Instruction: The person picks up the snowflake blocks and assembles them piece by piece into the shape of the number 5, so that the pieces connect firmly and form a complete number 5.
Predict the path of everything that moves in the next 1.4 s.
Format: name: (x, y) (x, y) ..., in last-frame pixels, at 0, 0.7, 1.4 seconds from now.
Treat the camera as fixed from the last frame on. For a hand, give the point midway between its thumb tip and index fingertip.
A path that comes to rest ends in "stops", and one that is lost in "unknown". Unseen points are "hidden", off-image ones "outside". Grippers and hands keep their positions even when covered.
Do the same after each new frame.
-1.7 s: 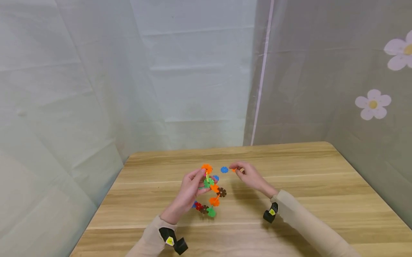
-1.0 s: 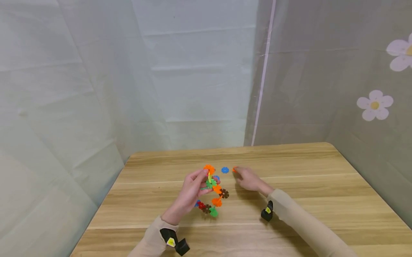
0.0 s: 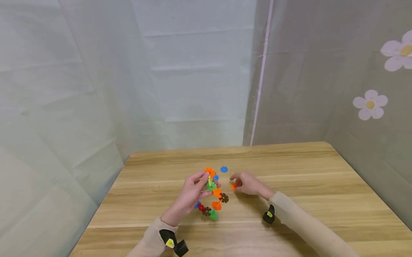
orange snowflake block: (234, 187) (234, 185) (231, 177)
right hand: (226, 186) (226, 186) (223, 178)

